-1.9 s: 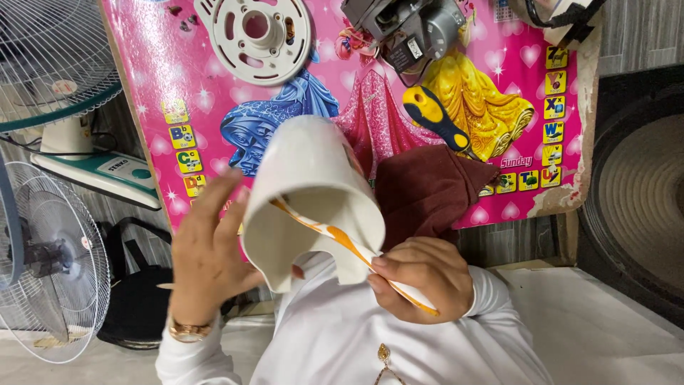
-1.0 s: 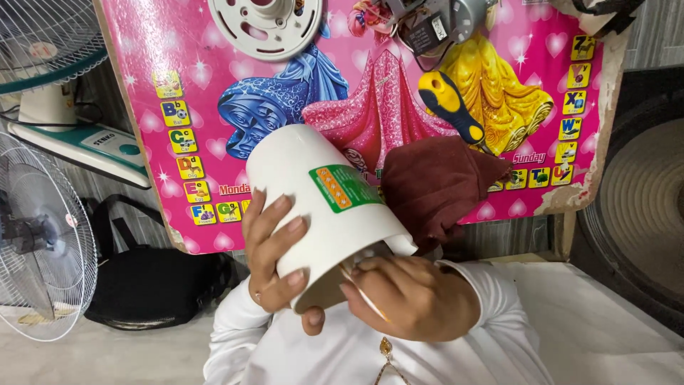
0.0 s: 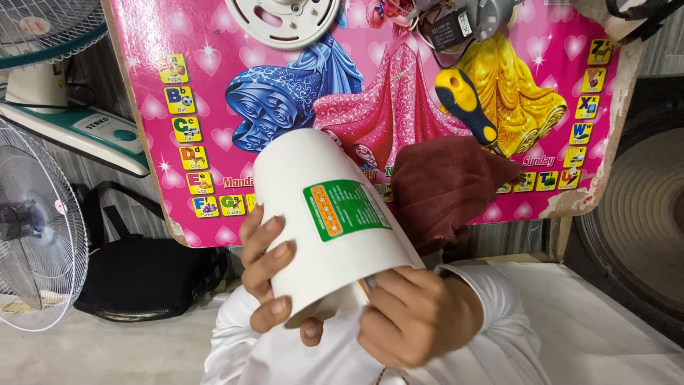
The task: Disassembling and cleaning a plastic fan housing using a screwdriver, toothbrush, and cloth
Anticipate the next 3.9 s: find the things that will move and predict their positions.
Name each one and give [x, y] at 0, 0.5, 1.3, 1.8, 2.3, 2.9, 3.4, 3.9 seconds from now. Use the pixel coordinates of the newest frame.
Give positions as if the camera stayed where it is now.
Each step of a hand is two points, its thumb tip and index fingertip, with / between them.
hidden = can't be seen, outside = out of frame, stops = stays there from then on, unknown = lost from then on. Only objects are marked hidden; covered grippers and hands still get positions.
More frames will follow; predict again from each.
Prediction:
white plastic fan motor housing: [329, 222] [333, 220] [315, 185] [272, 152] [287, 157] [350, 201] stops
orange and white toothbrush: [364, 287] [377, 279] [432, 285] [457, 288] [545, 176] [413, 293] [365, 283] [382, 281]
left hand: [311, 331]/[295, 297] [319, 328]/[311, 294] [317, 312]/[327, 288] [299, 280]/[293, 239] [286, 270]/[283, 218] [315, 297]/[316, 244] [330, 302]/[312, 267] [333, 307]/[316, 272]
right hand: [356, 312]/[376, 321] [373, 339]/[381, 283] [367, 269]/[357, 258] [495, 324]/[490, 304] [580, 196]/[581, 186] [438, 341]/[465, 317] [348, 294]/[352, 254] [381, 290]/[369, 265]

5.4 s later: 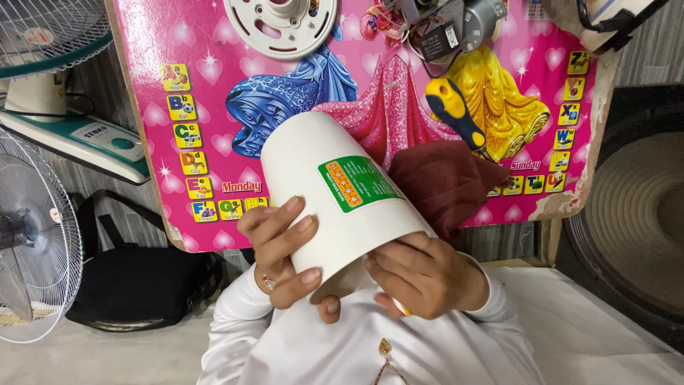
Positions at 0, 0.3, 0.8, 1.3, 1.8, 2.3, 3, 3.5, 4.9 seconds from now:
white plastic fan motor housing: [340, 201] [341, 201] [248, 180] [268, 183] [268, 183] [268, 183] [268, 183] [268, 183] [296, 182]
orange and white toothbrush: [400, 306] [397, 314] [565, 277] [534, 230] [540, 280] [543, 262] [476, 274] [516, 267] [561, 226]
maroon cloth: [445, 187] [445, 187] [445, 187] [445, 187] [443, 199] [438, 189] [436, 226] [430, 208] [419, 273]
left hand: [333, 304]/[322, 272] [333, 305]/[327, 268] [198, 223]/[173, 132] [379, 338]/[380, 332] [400, 211]/[403, 205] [444, 236]/[464, 208] [404, 199]/[419, 188] [415, 199]/[414, 156] [289, 254]/[207, 168]
right hand: [374, 289]/[369, 262] [377, 304]/[373, 274] outside/[643, 293] [660, 242]/[600, 236] [670, 294]/[616, 277] [599, 277]/[572, 259] [544, 327]/[532, 294] [604, 327]/[583, 292] [637, 283]/[608, 254]

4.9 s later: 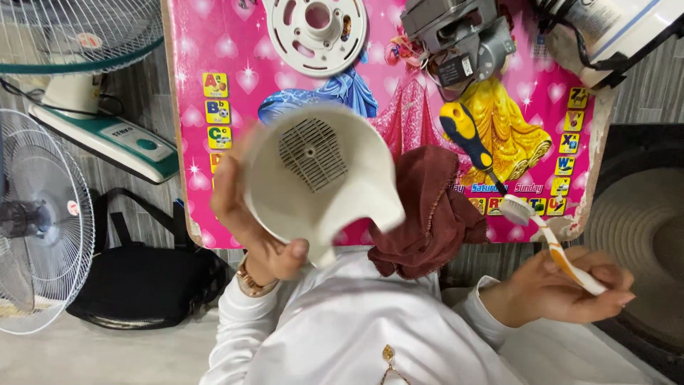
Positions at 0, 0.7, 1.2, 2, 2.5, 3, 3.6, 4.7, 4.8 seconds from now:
white plastic fan motor housing: [321, 182] [403, 175] [410, 171] [405, 170] [407, 171] [405, 171] [405, 174] [388, 181] [370, 181]
orange and white toothbrush: [558, 248] [449, 252] hidden hidden hidden [448, 235] [435, 272] [439, 276] [462, 285]
left hand: [310, 244]/[250, 161] [442, 188]/[487, 164] [452, 206]/[481, 181] [459, 207]/[479, 182] [460, 209]/[481, 182] [460, 210]/[483, 183] [458, 208]/[482, 187] [394, 216]/[452, 171] [350, 217]/[394, 164]
right hand: [631, 305]/[603, 276] [430, 214]/[432, 199] [423, 224]/[420, 215] [414, 237]/[416, 238] [428, 240]/[425, 228] [441, 258]/[441, 259] [416, 236]/[414, 221] [471, 299]/[447, 275] [521, 311]/[494, 292]

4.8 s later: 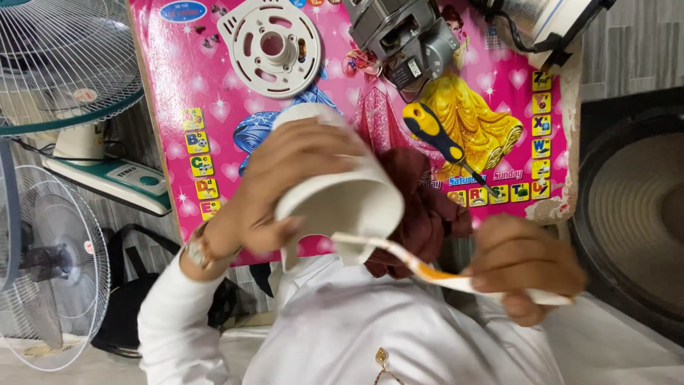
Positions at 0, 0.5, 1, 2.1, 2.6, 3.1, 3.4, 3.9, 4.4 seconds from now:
white plastic fan motor housing: [333, 187] [303, 189] [320, 196] [320, 193] [314, 191] [312, 171] [332, 160] [329, 122] [329, 141]
orange and white toothbrush: [444, 278] [405, 284] [333, 274] [325, 235] [326, 238] [377, 278] [366, 247] [375, 208] [327, 177]
left hand: [313, 224]/[354, 169] [289, 258]/[282, 215] [297, 263]/[298, 219] [299, 261]/[305, 210] [294, 264]/[294, 217] [279, 234]/[239, 204] [315, 269]/[319, 209] [348, 185]/[379, 119] [322, 183]/[353, 107]
right hand: [501, 298]/[475, 282] [439, 316]/[429, 282] [318, 259]/[319, 245] [325, 275]/[332, 257] [327, 276]/[333, 262] [443, 357]/[414, 303] [395, 325]/[382, 267] [381, 260]/[384, 231] [324, 213]/[327, 204]

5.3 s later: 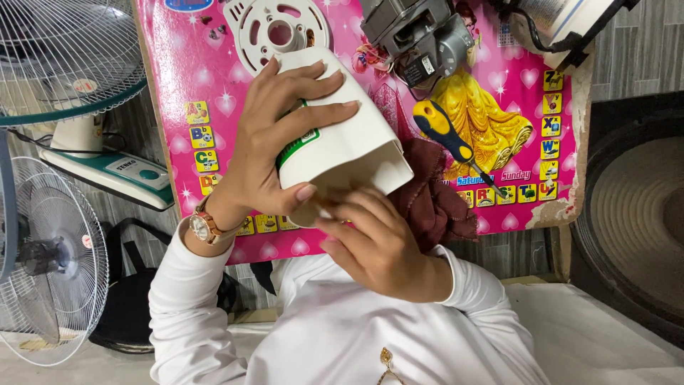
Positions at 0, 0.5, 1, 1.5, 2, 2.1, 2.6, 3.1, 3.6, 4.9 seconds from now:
white plastic fan motor housing: [337, 137] [339, 138] [338, 137] [339, 138] [341, 136] [343, 135] [341, 133] [337, 137] [311, 188] [335, 191]
orange and white toothbrush: [324, 206] [338, 218] [382, 189] [388, 200] [413, 206] [376, 250] [392, 259] [404, 268] [416, 257] hidden
left hand: [324, 192]/[354, 110] [343, 201]/[365, 115] [351, 203]/[373, 121] [358, 208]/[377, 125] [363, 210]/[382, 129] [364, 210]/[384, 131] [363, 208]/[382, 130] [361, 210]/[378, 128] [286, 248]/[245, 166] [351, 286]/[358, 206]
right hand: [324, 234]/[323, 220] [350, 249]/[345, 229] [376, 232]/[372, 214] [388, 245]/[383, 223] [413, 256]/[410, 237] [403, 273]/[400, 257] [425, 283]/[418, 266] [446, 307]/[431, 286] [429, 302]/[447, 287] [366, 244]/[367, 246]

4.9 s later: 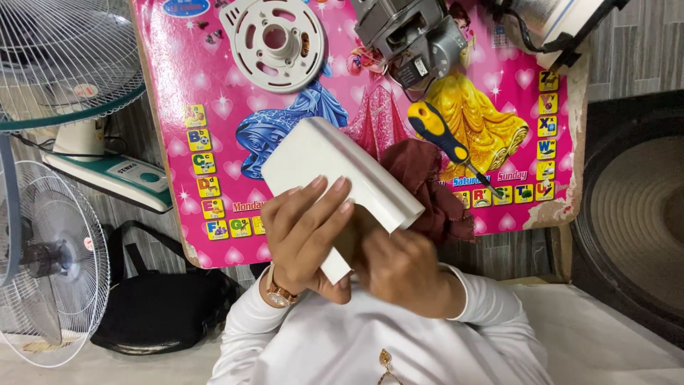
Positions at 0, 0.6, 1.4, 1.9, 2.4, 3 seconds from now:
white plastic fan motor housing: [337, 190] [338, 189] [339, 190] [339, 187] [336, 188] [266, 179]
orange and white toothbrush: hidden [379, 264] [377, 257] [391, 270] [414, 289] [479, 253]
left hand: [353, 285]/[360, 206] [351, 273]/[351, 208] [352, 279]/[353, 205] [353, 280]/[355, 203] [348, 276]/[351, 203] [207, 222]/[201, 149]
right hand: [368, 243]/[369, 246] [382, 254]/[377, 245] [405, 281]/[404, 283] [422, 295]/[424, 297] [449, 307]/[435, 294] [537, 267]/[515, 257]

